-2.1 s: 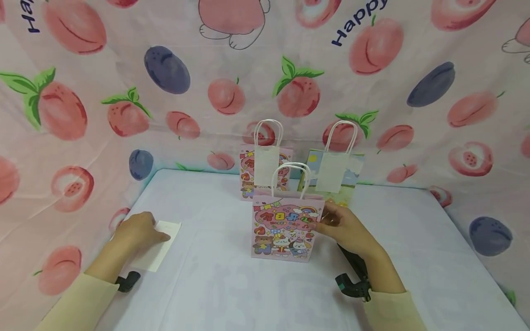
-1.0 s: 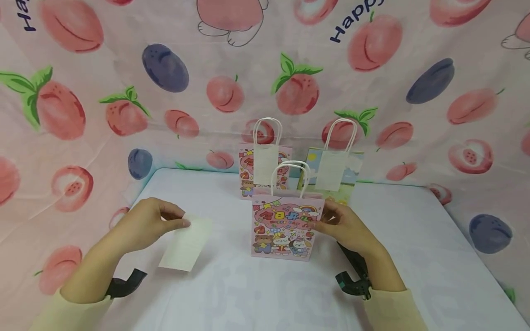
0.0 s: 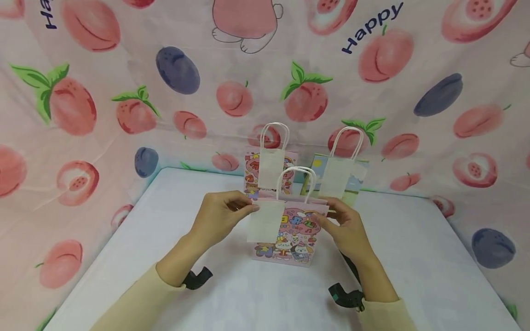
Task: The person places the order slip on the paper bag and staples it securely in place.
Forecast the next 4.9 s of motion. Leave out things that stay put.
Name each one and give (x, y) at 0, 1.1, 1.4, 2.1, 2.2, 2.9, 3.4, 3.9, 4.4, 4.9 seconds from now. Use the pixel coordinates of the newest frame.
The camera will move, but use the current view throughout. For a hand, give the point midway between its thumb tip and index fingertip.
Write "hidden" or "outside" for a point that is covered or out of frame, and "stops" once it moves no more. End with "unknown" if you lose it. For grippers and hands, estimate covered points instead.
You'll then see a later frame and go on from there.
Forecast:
white paper order slip: (266, 222) (286, 223) stops
left hand: (257, 208) (277, 201) (278, 203) (279, 206) stops
right hand: (314, 209) (310, 212) (303, 211) (303, 210) (303, 211) (308, 210) (334, 218) (353, 242) (355, 256) (358, 260)

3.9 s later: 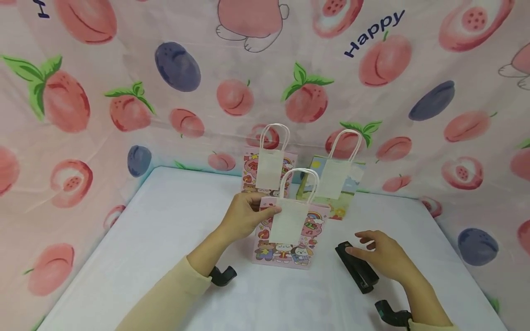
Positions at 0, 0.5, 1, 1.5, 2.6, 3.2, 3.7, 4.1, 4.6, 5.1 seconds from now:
black stapler: (357, 267) (355, 265) (353, 265) (349, 269) (320, 210) (302, 198) (298, 192) (298, 188) (308, 180) (312, 173)
left hand: (281, 208) (281, 207) (281, 208) (281, 208) (282, 206) (282, 205) (282, 205) (282, 205) (283, 205) (298, 207)
right hand: (351, 241) (353, 255) (356, 259) (346, 259) (330, 214) (314, 207) (313, 189) (306, 192) stops

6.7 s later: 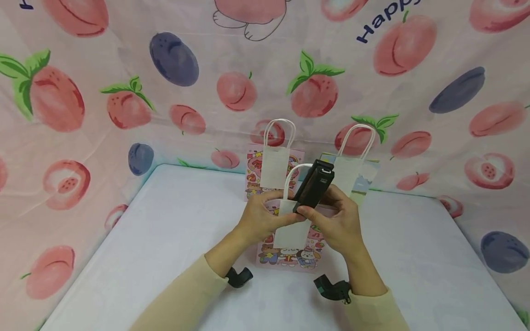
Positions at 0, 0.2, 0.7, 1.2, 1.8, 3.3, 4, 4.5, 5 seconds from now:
white paper order slip: (292, 227) (293, 227) (292, 226) (293, 225) (294, 224) (293, 224) (290, 225) (289, 223) (296, 209)
pink cartoon paper bag: (291, 234) (292, 234) (291, 235) (292, 235) (294, 235) (293, 235) (291, 236) (291, 236) (296, 223)
black stapler: (315, 188) (315, 188) (326, 190) (358, 193) (385, 208) (387, 261) (389, 261) (393, 267) (393, 267)
left hand: (301, 207) (301, 209) (298, 208) (298, 210) (297, 208) (278, 211) (253, 238) (264, 245) (270, 228)
right hand: (305, 200) (305, 201) (321, 192) (356, 193) (389, 197) (390, 252) (377, 245) (315, 258) (316, 242)

